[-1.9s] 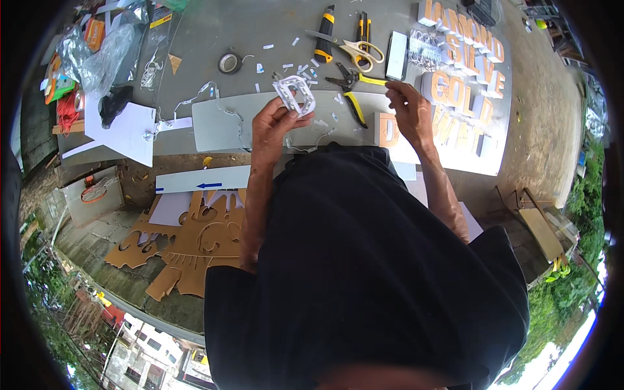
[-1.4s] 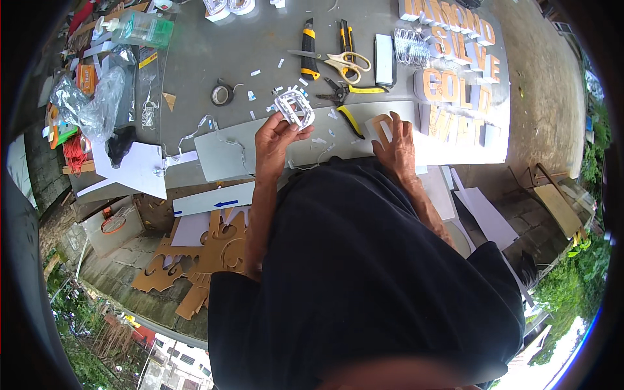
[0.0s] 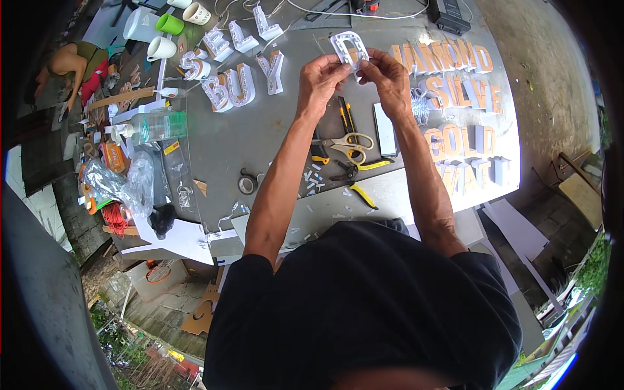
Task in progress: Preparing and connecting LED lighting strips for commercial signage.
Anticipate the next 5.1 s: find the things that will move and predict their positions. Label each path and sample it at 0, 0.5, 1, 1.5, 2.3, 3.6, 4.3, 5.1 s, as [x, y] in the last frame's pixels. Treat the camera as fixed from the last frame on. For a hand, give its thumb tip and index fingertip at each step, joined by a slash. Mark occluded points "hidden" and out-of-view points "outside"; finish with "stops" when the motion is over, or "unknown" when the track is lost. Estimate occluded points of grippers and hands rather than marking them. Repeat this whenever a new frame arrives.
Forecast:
white D-shaped plate with LEDs: [348, 49] [359, 62] [361, 65] [361, 63] [370, 37] [359, 60] [361, 60] [365, 59]
left hand: [350, 68]/[347, 62] [357, 80]/[349, 62] [351, 79]/[345, 66] [305, 98]/[302, 92] [321, 125]/[319, 113] [344, 42]/[335, 44] [345, 43]/[345, 40] [353, 50]/[352, 46]
right hand: [364, 62]/[361, 56] [373, 66]/[376, 64] [392, 66]/[404, 62] [373, 67]/[387, 52] [360, 50]/[383, 38] [359, 73]/[373, 60] [354, 73]/[374, 59] [357, 81]/[383, 66]

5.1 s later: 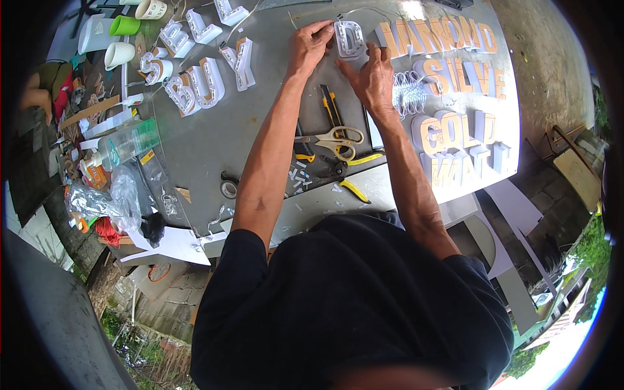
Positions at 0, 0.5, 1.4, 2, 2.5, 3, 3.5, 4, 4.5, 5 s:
tan-faced letter I shell: [387, 39] [387, 39] [390, 67] [323, 158] [300, 186] [270, 214] [298, 221] [401, 154] [393, 179] [393, 179]
small white rectangular backing strip: hidden hidden [369, 39] [369, 39] [386, 48] [317, 193] [305, 210] [313, 204] stops
string of white LED modules: [224, 208] [224, 208] [224, 208] [224, 208] [224, 208] [224, 208] [224, 208] [235, 211] [241, 198] [244, 211]
left hand: [334, 27]/[333, 22] [315, 45]/[312, 38] [335, 148]/[328, 128] [328, 156]/[316, 135] [302, 184]/[292, 166] [270, 212]/[262, 196] [312, 226]/[297, 206] [287, 236]/[280, 234] [277, 231]/[274, 233] [277, 236]/[274, 234]
right hand: [340, 63]/[370, 45] [388, 53]/[402, 41] [388, 82]/[400, 76] [381, 49]/[381, 40] [386, 61]/[392, 53] [322, 201]/[322, 193] [306, 239]/[310, 224] [399, 162]/[411, 158] [356, 199]/[354, 191] [305, 232]/[296, 232]

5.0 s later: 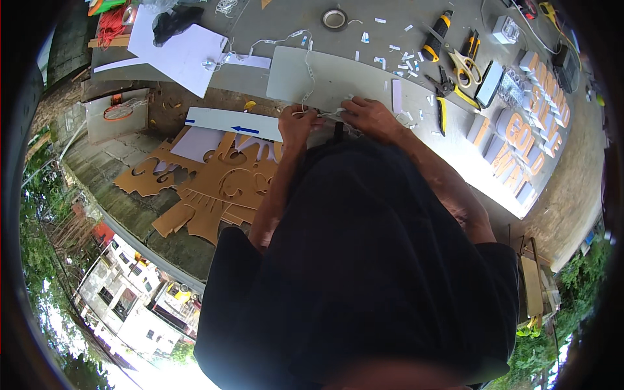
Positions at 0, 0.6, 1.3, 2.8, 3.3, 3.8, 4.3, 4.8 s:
string of white LED modules: [308, 58] [329, 70] [359, 52] [341, 67] [340, 66] [338, 65] [336, 62] [344, 67]
left hand: [314, 111]/[307, 109] [299, 69]/[310, 70] [319, 46]/[324, 50] [383, 97]/[382, 93] [397, 86]/[387, 80] [398, 86]/[388, 79] [396, 84]/[387, 77] [393, 107]/[392, 92]
right hand: [353, 123]/[345, 117] [381, 61]/[372, 61] [413, 52]/[406, 48] [403, 96]/[401, 99] [395, 95]/[399, 91] [401, 110]/[405, 102] [397, 97]/[399, 87] [406, 102]/[410, 95]

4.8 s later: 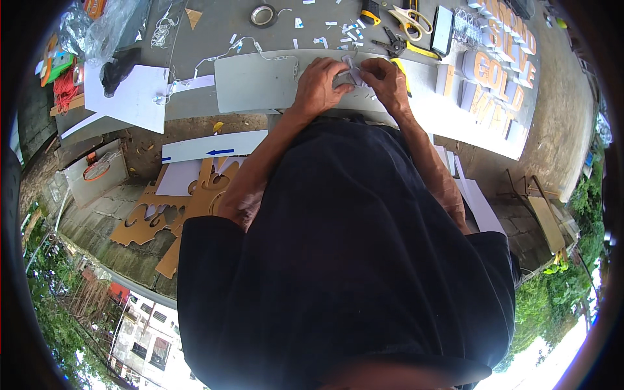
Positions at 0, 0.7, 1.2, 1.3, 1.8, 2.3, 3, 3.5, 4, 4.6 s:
string of white LED modules: [288, 58] [284, 57] [275, 57] [274, 57] [268, 55] [261, 33] [269, 27] [286, 36] [315, 28] [318, 26]
left hand: [350, 82]/[344, 68] [356, 64]/[351, 67] [352, 59]/[350, 56] [350, 60]/[347, 57] [328, 59]/[326, 56] [181, 92]/[171, 88] [238, 75]/[235, 70] [271, 80]/[280, 75] [274, 89]/[288, 69] [283, 79]/[302, 54]
right hand: [362, 74]/[364, 66] [361, 78]/[360, 69] [364, 47]/[358, 48] [362, 46]/[355, 47] [374, 33]/[372, 33] outside [253, 66]/[254, 67] [305, 14]/[303, 20] outside [360, 35]/[351, 26]

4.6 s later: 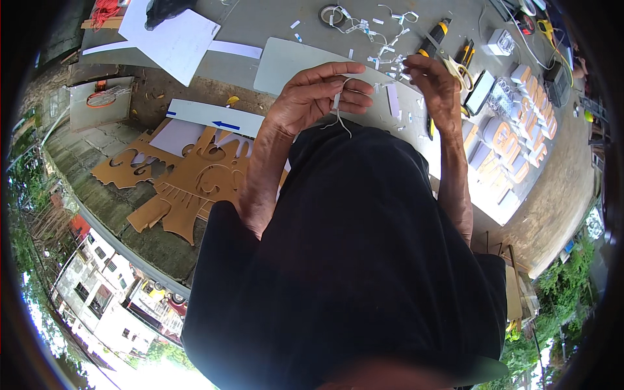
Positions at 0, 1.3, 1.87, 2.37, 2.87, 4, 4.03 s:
string of white LED modules: [385, 49] [376, 53] [385, 49] [382, 53] [380, 56] stops
left hand: [338, 83]/[363, 68] [348, 66]/[359, 58] [332, 83]/[352, 63] [324, 80]/[341, 71] [345, 80]/[355, 85] [338, 82]/[345, 87] [338, 82]/[345, 86]
right hand: [415, 71]/[409, 60] [380, 101]/[380, 87] [372, 92]/[357, 72] [372, 91]/[365, 85] [373, 90]/[367, 86] [383, 89]/[378, 81] [383, 89]/[378, 81]

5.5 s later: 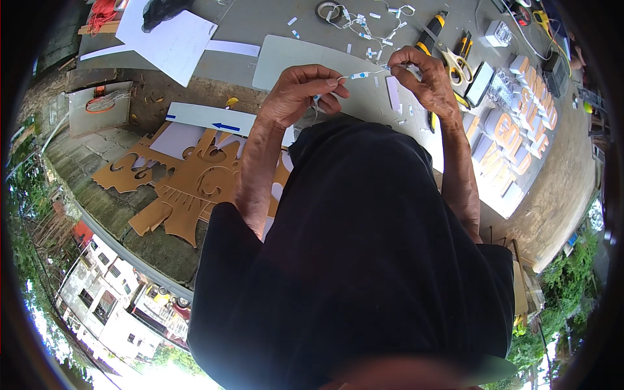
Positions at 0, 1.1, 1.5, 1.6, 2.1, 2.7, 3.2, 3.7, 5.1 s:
string of white LED modules: [375, 53] [380, 48] [383, 43] [384, 43] [387, 45] [386, 46] [377, 46] [375, 43] [371, 36]
cream-handled scissors: [452, 60] [452, 60] [452, 60] [452, 60] [452, 60] [452, 60] [452, 60] [452, 60] [416, 98]
left hand: [332, 81]/[342, 80] [360, 73]/[356, 54] [381, 74]/[378, 66] [380, 76]/[377, 69] [379, 84]/[378, 82] [375, 82]/[375, 83] [354, 67]/[358, 70] [351, 62]/[359, 63] [347, 53]/[347, 54]
right hand: [395, 71]/[391, 64] [396, 72]/[393, 68] [394, 76]/[388, 68] [393, 77]/[388, 71] [393, 86]/[390, 78] [391, 80]/[390, 69] [435, 103]/[435, 99] [433, 122]/[435, 117] [417, 126]/[409, 114]

